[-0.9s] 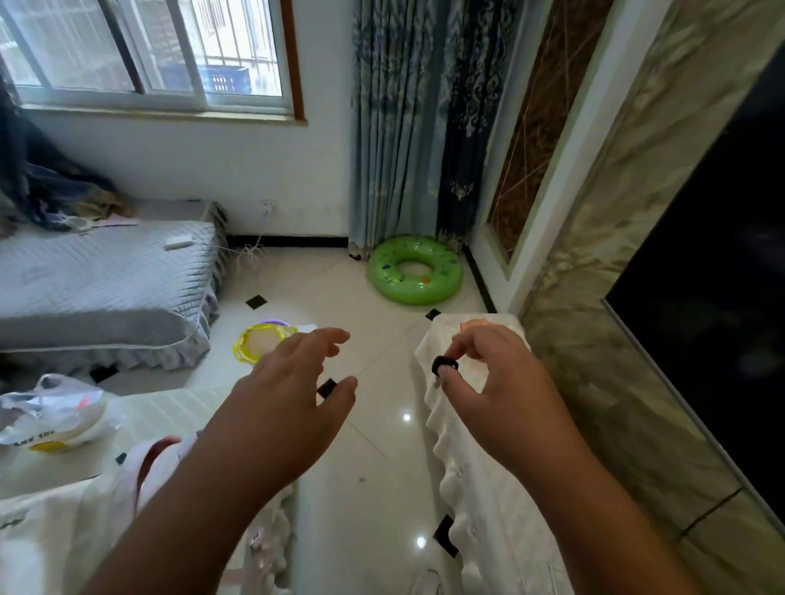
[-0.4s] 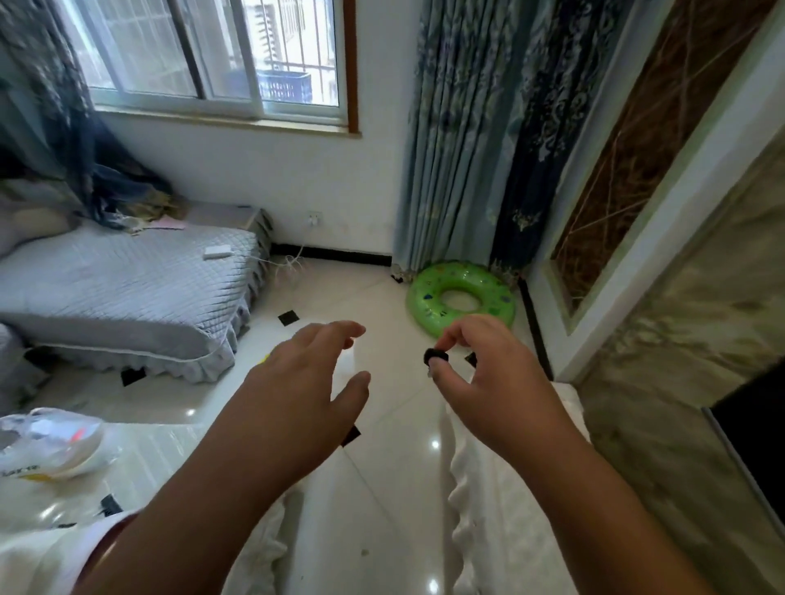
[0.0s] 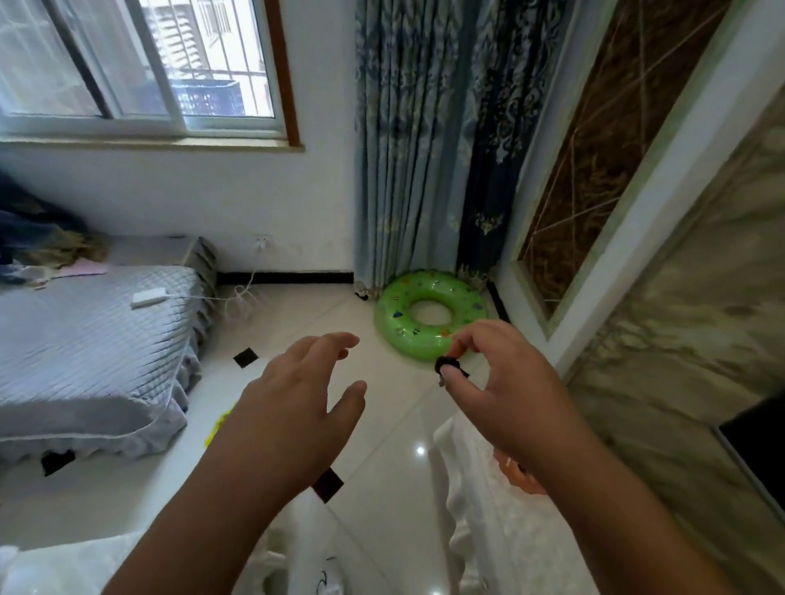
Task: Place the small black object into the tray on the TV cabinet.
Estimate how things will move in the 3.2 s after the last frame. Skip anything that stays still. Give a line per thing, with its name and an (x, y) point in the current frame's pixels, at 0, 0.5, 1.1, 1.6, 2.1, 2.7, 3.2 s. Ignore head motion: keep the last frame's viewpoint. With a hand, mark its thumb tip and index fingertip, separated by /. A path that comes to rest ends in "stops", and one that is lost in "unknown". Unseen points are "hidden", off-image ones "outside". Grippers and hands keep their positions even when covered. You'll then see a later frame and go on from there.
small black object: (448, 364) (455, 262) (539, 223) (598, 263) (586, 321) (546, 415) (516, 441)
left hand: (364, 386)/(361, 339) (403, 250)/(411, 231) (500, 220)/(510, 206) (565, 236)/(584, 229) (580, 288)/(599, 287) (566, 368)/(582, 368) (546, 398)/(559, 399)
right hand: (443, 368)/(450, 357) (452, 262)/(459, 259) (535, 223)/(541, 220) (597, 261)/(603, 262) (585, 321)/(591, 321) (544, 413)/(550, 415) (515, 441)/(520, 442)

